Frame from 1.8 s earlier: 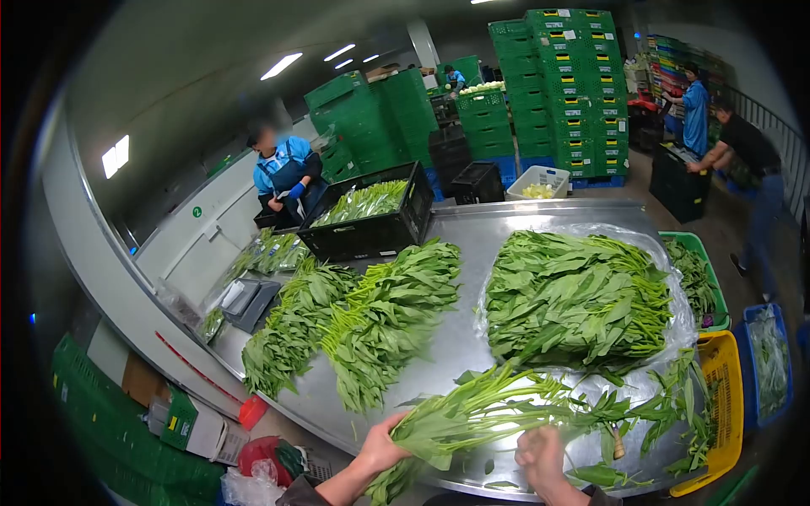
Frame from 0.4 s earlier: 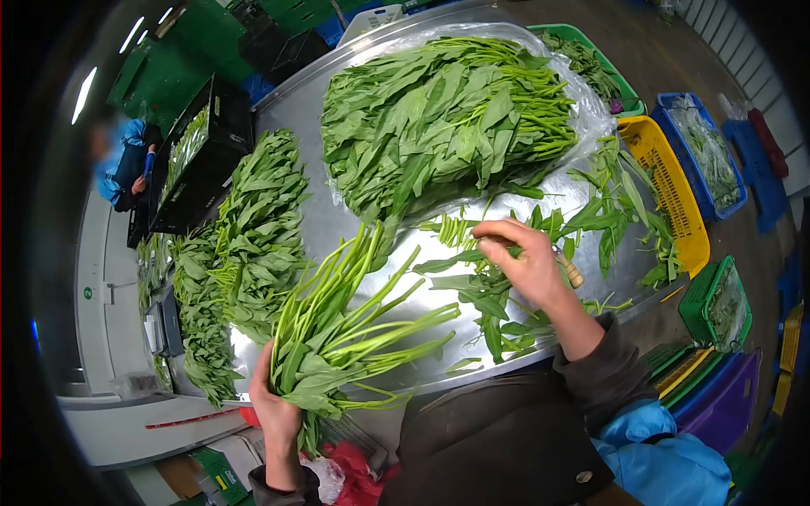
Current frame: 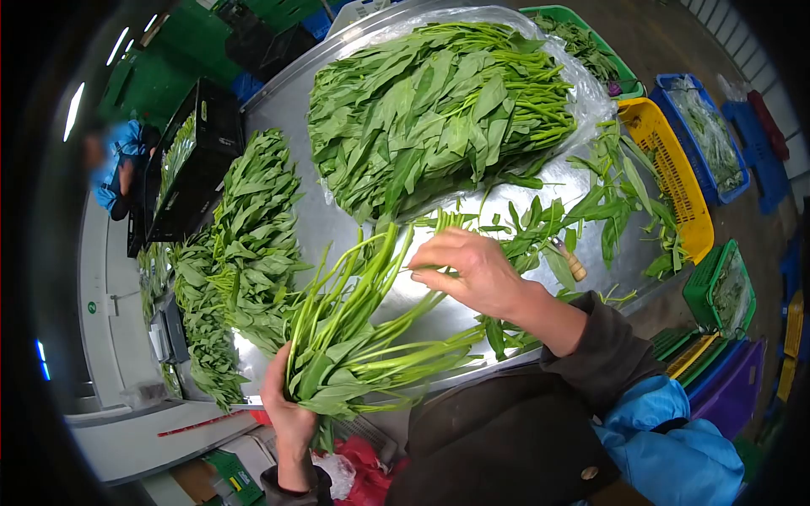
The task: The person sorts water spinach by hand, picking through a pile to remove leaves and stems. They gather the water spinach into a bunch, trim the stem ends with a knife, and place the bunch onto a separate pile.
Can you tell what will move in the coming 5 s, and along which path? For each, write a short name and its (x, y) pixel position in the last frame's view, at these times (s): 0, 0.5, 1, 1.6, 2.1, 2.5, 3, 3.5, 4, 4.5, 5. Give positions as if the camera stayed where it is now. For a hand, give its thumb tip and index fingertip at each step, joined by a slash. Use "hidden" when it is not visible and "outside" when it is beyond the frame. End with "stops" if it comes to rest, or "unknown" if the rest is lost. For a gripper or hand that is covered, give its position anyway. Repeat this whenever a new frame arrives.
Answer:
bunch of water spinach: (352, 339) (371, 336) (381, 343) (358, 352) (317, 381) (302, 379) (333, 381) (369, 395) (316, 394) (296, 381) (351, 317)
left hand: (325, 377)/(290, 344) (339, 377)/(307, 342) (343, 377)/(315, 345) (317, 401)/(315, 375) (288, 418)/(291, 405) (274, 413)/(265, 399) (292, 419)/(298, 408) (312, 437)/(328, 430) (270, 441)/(270, 425) (272, 417)/(256, 396) (315, 334)/(318, 300)
right hand: (414, 299)/(406, 279) (471, 221)/(463, 224) (449, 310)/(442, 310) (414, 265)/(407, 237) (394, 229)/(388, 215) (362, 315)/(356, 328) (410, 277)/(398, 290) (422, 259)/(410, 245) (380, 302)/(358, 282) (439, 322)/(419, 298) (476, 330)/(469, 310)

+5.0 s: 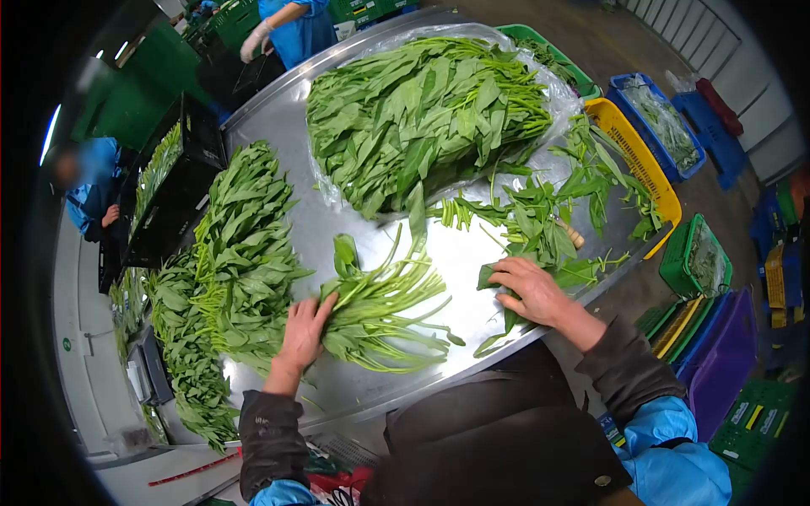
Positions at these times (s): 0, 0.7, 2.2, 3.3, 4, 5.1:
bunch of water spinach: (370, 310) (338, 324) (353, 298) (379, 305) stops
left hand: (327, 338)/(331, 296) (339, 378)/(288, 328) (394, 346)/(396, 330) (416, 343)/(427, 327) (414, 348)/(424, 328) (417, 333)/(431, 329)
right hand: (503, 300)/(494, 281) (427, 366)/(417, 362) (404, 338)/(400, 306) (434, 331)/(431, 322) (423, 335)/(425, 321) (427, 322)/(425, 320)

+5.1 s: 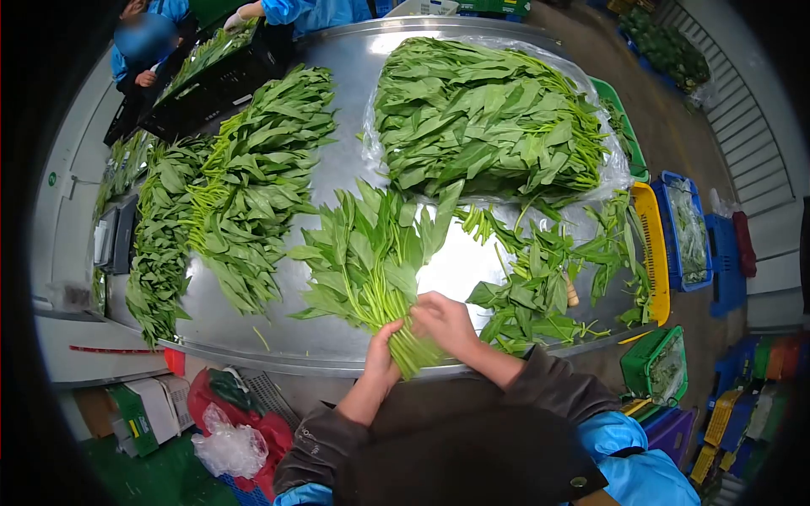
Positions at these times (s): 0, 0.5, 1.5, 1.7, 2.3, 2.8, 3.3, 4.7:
right hand: (413, 312)/(412, 309) (416, 341)/(413, 330) (410, 330)/(412, 321) (410, 334)/(413, 326) (414, 318)/(417, 298) (404, 343)/(411, 318) (409, 335)/(418, 316) (404, 339)/(414, 320)

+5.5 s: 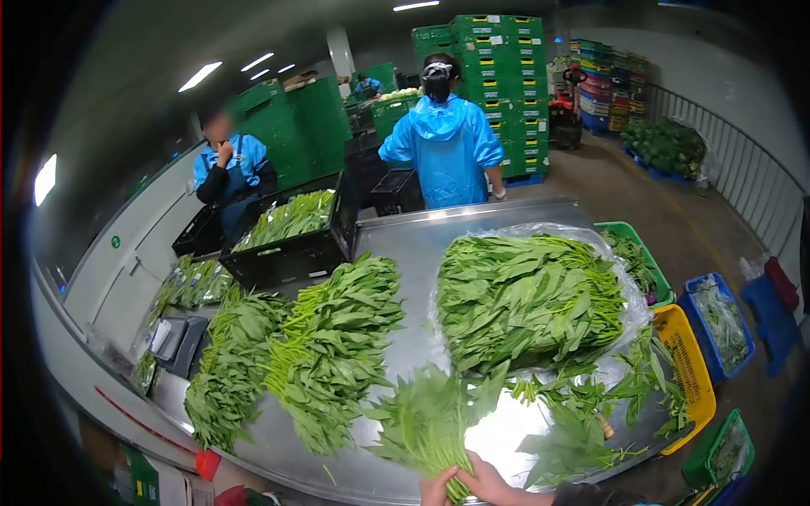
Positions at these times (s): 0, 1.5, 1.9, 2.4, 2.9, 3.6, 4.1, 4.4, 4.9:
left hand: (452, 468)/(447, 461) (450, 460)/(461, 454) (462, 465)/(466, 457) (456, 457)/(469, 454) (460, 455)/(466, 457) (476, 465)/(472, 460) (472, 467)/(467, 449) (458, 459)/(466, 455) (462, 453)/(469, 455)
right hand: (458, 472)/(456, 458) (469, 460)/(471, 450) (453, 438)/(460, 430) (466, 457)/(469, 451) (497, 458)/(494, 449) (461, 424)/(468, 423) (463, 458)/(464, 450) (467, 459)/(467, 451) (471, 464)/(469, 454)

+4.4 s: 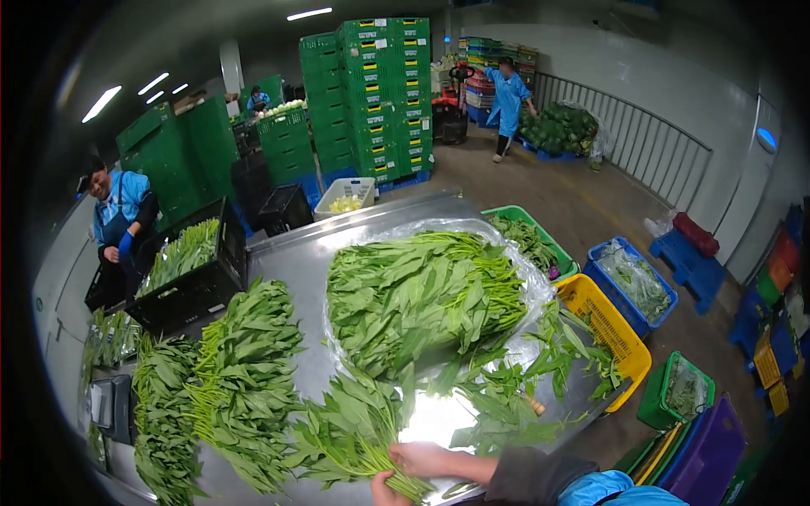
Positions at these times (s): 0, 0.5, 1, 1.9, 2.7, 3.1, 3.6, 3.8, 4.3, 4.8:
bunch of water spinach: (357, 439) (357, 438) (355, 439) (350, 440) (356, 429) (356, 425) (350, 428) (350, 429) (362, 424) (275, 415)
left hand: (393, 469)/(401, 462) (394, 462)/(403, 462) (398, 466)/(403, 467) (402, 495)/(393, 470) (400, 487)/(401, 472) (380, 471)/(380, 463) (366, 483)/(381, 481) (364, 477)/(384, 476) (381, 472)/(388, 465) (343, 472)/(339, 461)
right hand: (401, 467)/(398, 459) (408, 471)/(401, 462) (410, 475)/(405, 468) (396, 483)/(392, 472) (404, 479)/(395, 470) (385, 483)/(378, 470) (371, 483)/(371, 467) (371, 485)/(369, 471) (390, 491)/(388, 483) (416, 483)/(409, 473)

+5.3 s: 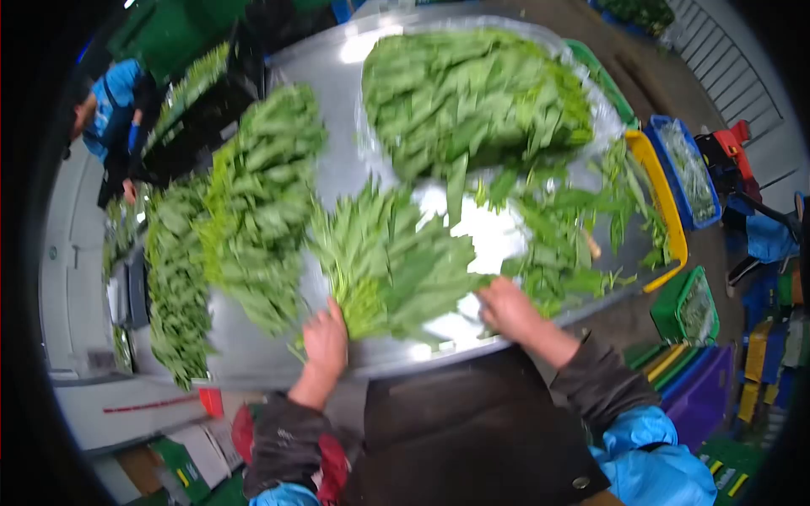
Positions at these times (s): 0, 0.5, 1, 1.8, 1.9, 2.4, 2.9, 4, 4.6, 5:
bunch of water spinach: (386, 268) (385, 267) (382, 265) (382, 268) (382, 266) (382, 266) (364, 268) (286, 302) (216, 365) (223, 320)
left hand: (330, 329)/(326, 298) (331, 327)/(327, 298) (336, 339)/(329, 301) (346, 337)/(337, 305) (346, 337)/(337, 306) (349, 337)/(338, 305) (368, 331)/(383, 327) (322, 363)/(292, 312) (187, 332)/(197, 328) (188, 287)/(203, 287)
right hand: (486, 311)/(480, 295) (440, 309)/(444, 306) (443, 275)/(445, 268) (438, 268)/(439, 265) (440, 266)/(441, 263) (463, 260)/(455, 233) (381, 369)/(341, 348) (282, 315)/(270, 305) (201, 364)/(181, 330) (240, 332)/(232, 315)

